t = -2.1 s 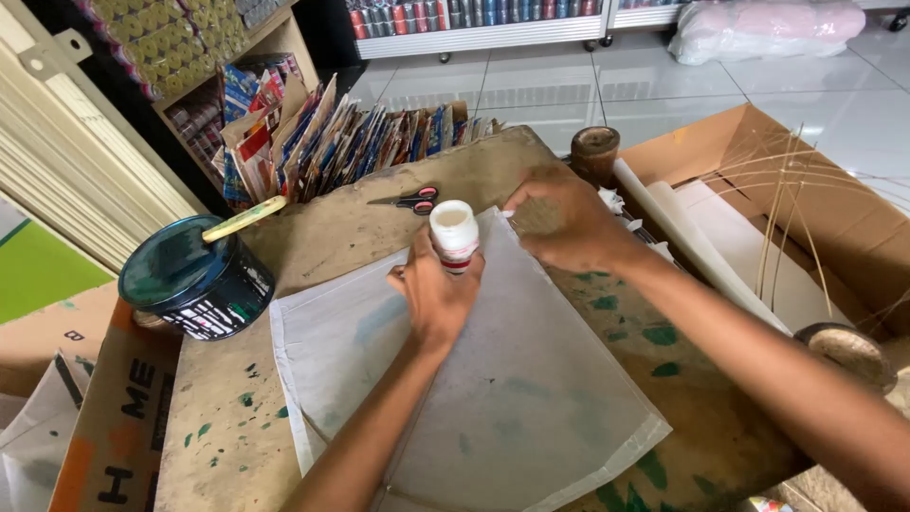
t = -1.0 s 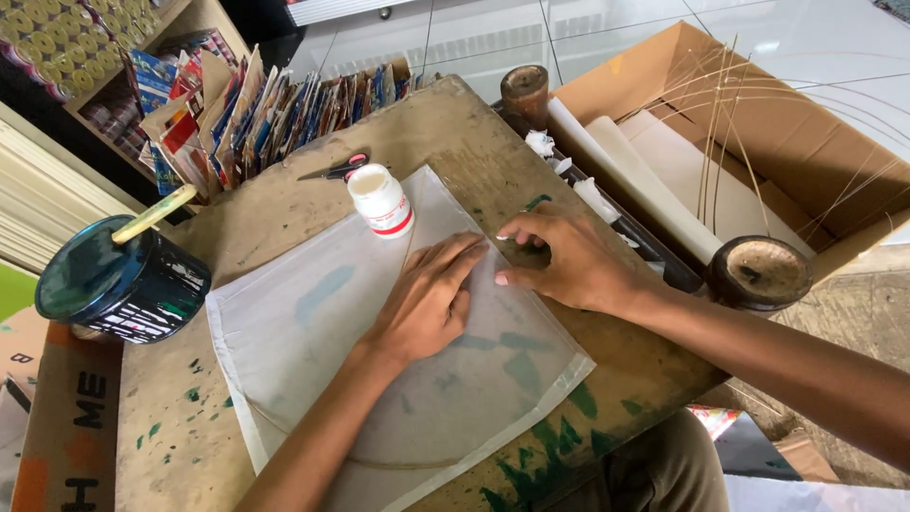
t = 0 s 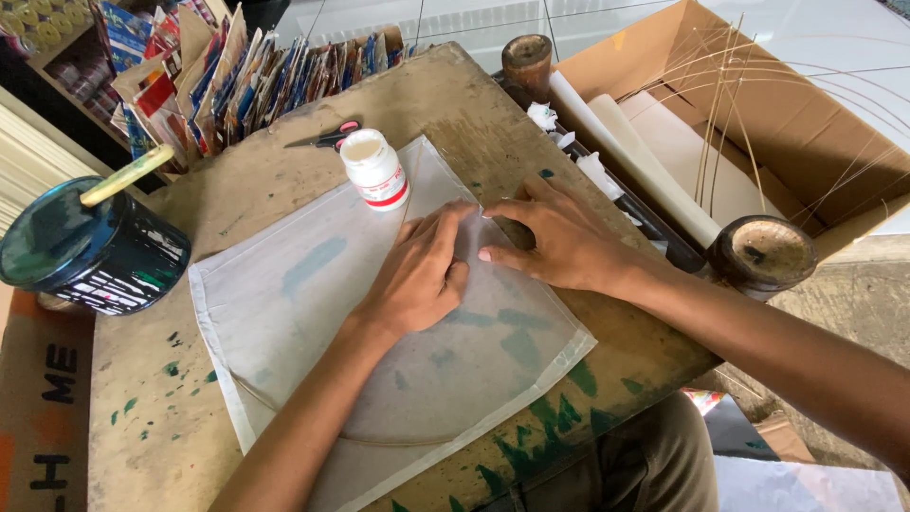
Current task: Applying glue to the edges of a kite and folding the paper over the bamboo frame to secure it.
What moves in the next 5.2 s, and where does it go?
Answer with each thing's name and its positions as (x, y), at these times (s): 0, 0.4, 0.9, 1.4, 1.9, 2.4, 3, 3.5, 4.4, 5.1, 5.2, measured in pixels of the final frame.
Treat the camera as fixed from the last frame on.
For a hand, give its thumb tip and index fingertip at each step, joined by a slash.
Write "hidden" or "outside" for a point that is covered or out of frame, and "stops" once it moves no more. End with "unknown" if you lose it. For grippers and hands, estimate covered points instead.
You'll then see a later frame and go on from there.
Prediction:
left hand: (454, 263)/(475, 213) (453, 262)/(474, 214) (457, 266)/(486, 229) (466, 279)/(491, 233) (474, 288)/(494, 236) (477, 294)/(503, 249) stops
right hand: (485, 251)/(486, 217) (483, 255)/(492, 224) (492, 282)/(497, 238) (507, 300)/(510, 250) (515, 310)/(515, 245) (521, 321)/(510, 255) (522, 322)/(518, 266) (539, 340)/(529, 279) (554, 346)/(563, 309) (560, 346)/(564, 307) (557, 339)/(552, 300)

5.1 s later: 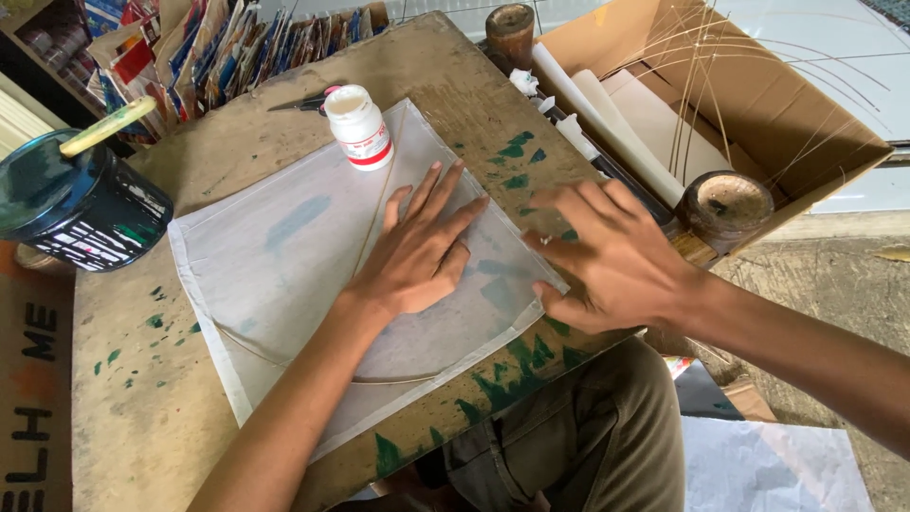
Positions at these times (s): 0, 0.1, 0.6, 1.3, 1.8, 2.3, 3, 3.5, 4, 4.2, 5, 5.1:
white glue jar with red label: (358, 128) (358, 128) (358, 128) (358, 128) (358, 131) (372, 126) (391, 131) (395, 135) (393, 135) (389, 131) stops
left hand: (458, 246)/(483, 203) (458, 246)/(483, 203) (459, 245)/(484, 204) (456, 240)/(485, 200) (396, 168)/(323, 126) (392, 162)/(350, 114) (407, 158)/(374, 112) (412, 153)/(382, 117) (410, 151)/(381, 117) (402, 162)/(370, 115) (398, 164)/(363, 115) (398, 165)/(361, 116)
right hand: (538, 287)/(543, 252) (536, 281)/(531, 246) (552, 294)/(544, 271) (545, 253)/(520, 235) (493, 145)/(466, 119) (405, 167)/(388, 108) (409, 189)/(420, 167) (406, 194)/(432, 175) (406, 194)/(429, 172) (418, 187)/(400, 144) (447, 170)/(408, 120) (450, 163)/(419, 123)

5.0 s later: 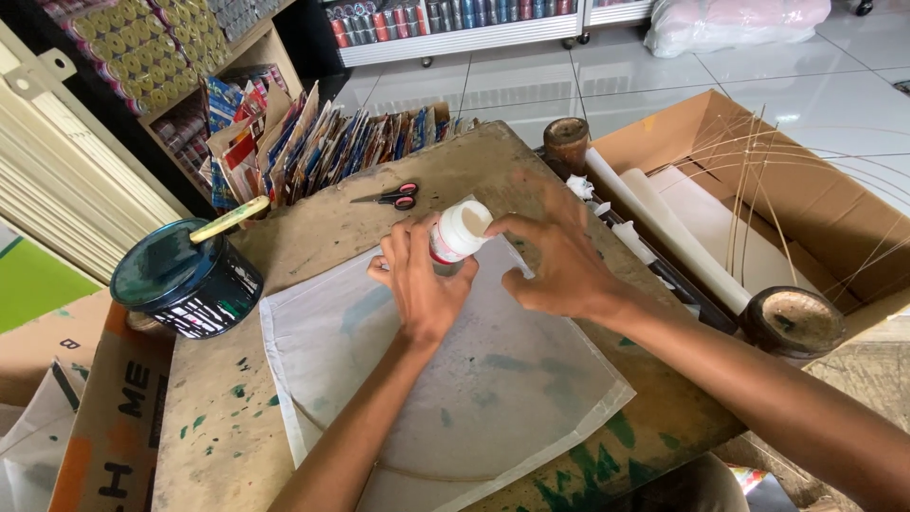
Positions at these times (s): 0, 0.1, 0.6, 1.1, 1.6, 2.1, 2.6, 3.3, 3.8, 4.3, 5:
white glue jar with red label: (458, 233) (456, 233) (439, 234) (447, 244) (447, 244) (447, 244) (447, 244) (447, 244) (437, 243) (420, 175) (424, 165)
white paper kite with bamboo frame: (441, 367) (441, 367) (441, 367) (436, 371) (426, 363) (424, 364) (425, 362) (433, 366) (433, 366) (433, 366) (436, 341)
left hand: (463, 261)/(438, 221) (463, 261)/(436, 222) (462, 262)/(419, 229) (583, 396)/(587, 362) (605, 430)/(595, 371) (607, 433)/(595, 372) (613, 439)/(592, 371) (604, 433)/(577, 350) (457, 280)/(410, 247) (433, 192)/(401, 171) (467, 198)/(461, 181)
right hand: (514, 279)/(482, 235) (517, 273)/(491, 236) (550, 286)/(525, 250) (629, 387)/(606, 352) (623, 392)/(602, 367) (645, 406)/(606, 380) (683, 440)/(619, 397) (642, 358)/(604, 318) (491, 261)/(481, 199) (450, 183)/(446, 133) (465, 208)/(476, 165)

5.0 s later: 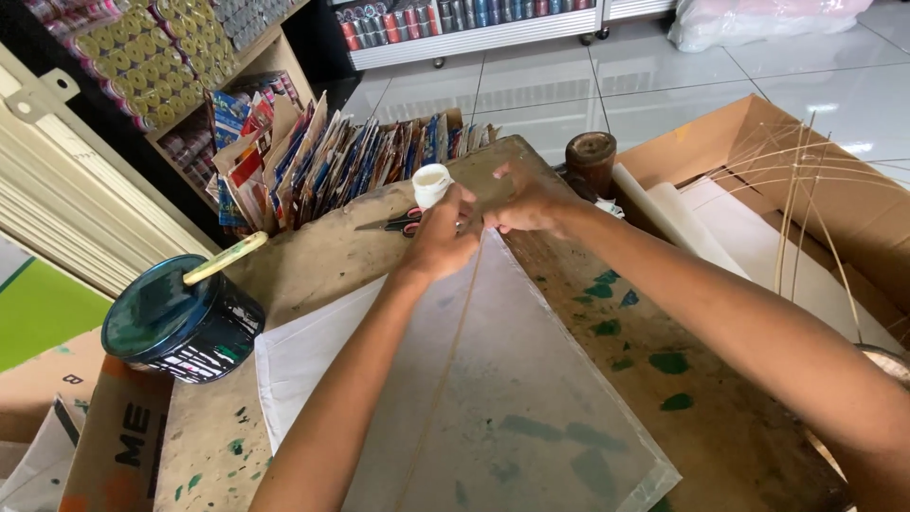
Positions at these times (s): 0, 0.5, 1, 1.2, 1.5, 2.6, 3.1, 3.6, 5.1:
white paper kite with bamboo frame: (448, 391) (452, 385) (453, 382) (452, 381) (453, 379) (454, 380) (455, 425) (512, 463) (510, 481)
left hand: (480, 223)/(474, 203) (479, 219)/(481, 196) (479, 223)/(487, 195) (481, 228)/(485, 198) (481, 230)/(485, 197) (460, 227)/(471, 193) (429, 245)/(435, 211) (361, 329)/(368, 286) (305, 409)/(303, 369)
right hand: (478, 232)/(489, 184) (484, 223)/(498, 179) (489, 249)/(503, 193) (486, 252)/(504, 194) (484, 252)/(503, 191) (490, 270)/(498, 205) (494, 308)/(485, 225) (448, 329)/(413, 255) (331, 409)/(282, 346)

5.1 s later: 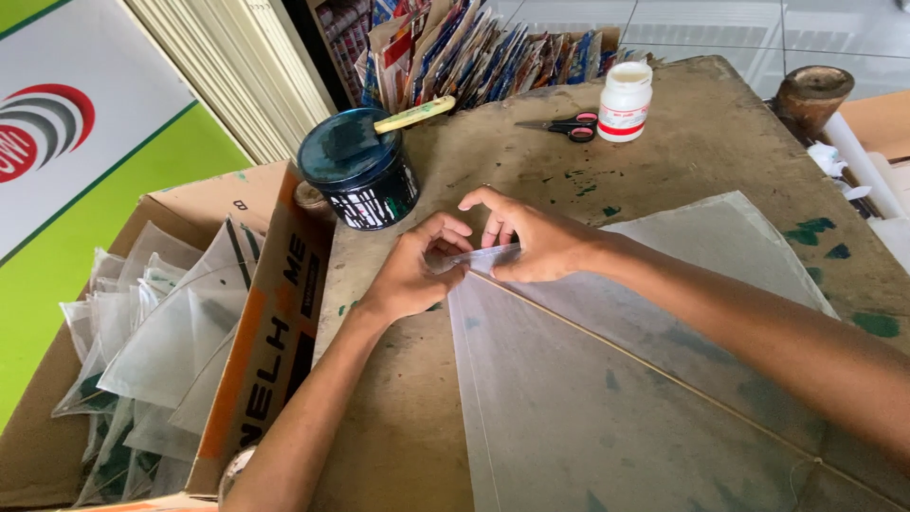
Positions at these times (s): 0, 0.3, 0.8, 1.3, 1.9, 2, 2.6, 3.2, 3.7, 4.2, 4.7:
white paper kite with bamboo frame: (668, 381) (642, 372) (633, 364) (627, 362) stops
left hand: (468, 269)/(474, 234) (449, 272)/(455, 239) (416, 267)/(439, 235) (426, 274)/(441, 242) (426, 278)/(444, 251) (428, 278)/(444, 254) (425, 278)/(435, 265) (426, 279)/(432, 268) (424, 275)/(429, 267) stops
right hand: (497, 274)/(460, 207) (470, 276)/(437, 216) (447, 281)/(429, 221) (453, 286)/(431, 223) stops

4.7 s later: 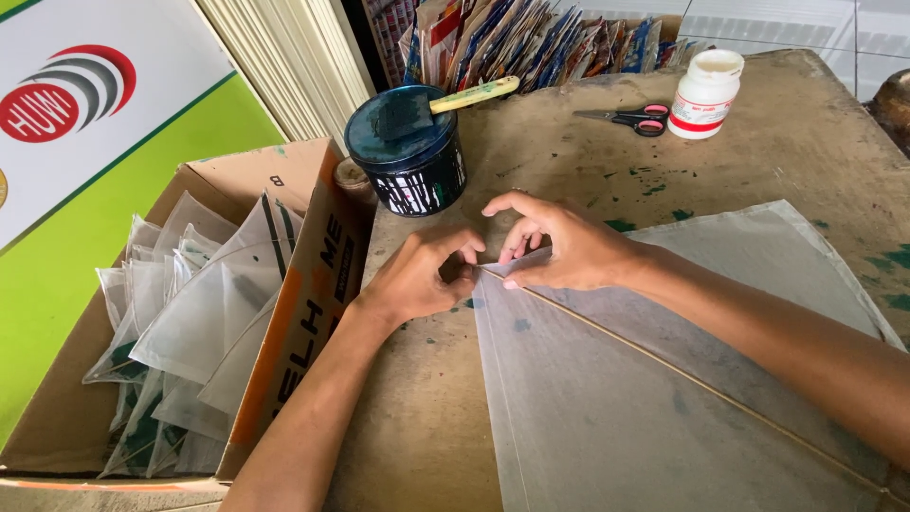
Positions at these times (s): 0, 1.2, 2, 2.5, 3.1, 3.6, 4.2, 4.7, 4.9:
white paper kite with bamboo frame: (697, 381) (698, 383) (699, 384) (699, 383) (699, 386) (704, 386) (716, 394) (721, 401) (720, 401)
left hand: (470, 274)/(475, 265) (468, 270)/(476, 264) (462, 278)/(480, 262) (491, 273)/(498, 254) (499, 277)/(517, 250) (501, 276)/(518, 251) (573, 285)/(576, 227) (583, 267)/(587, 222) (585, 258)/(590, 221)
right hand: (512, 288)/(483, 219) (510, 285)/(478, 213) (511, 287)/(481, 208) (517, 287)/(490, 206) (526, 293)/(501, 214) (542, 295)/(517, 212) (593, 271)/(562, 200) (635, 256)/(600, 191) (633, 257)/(602, 193)

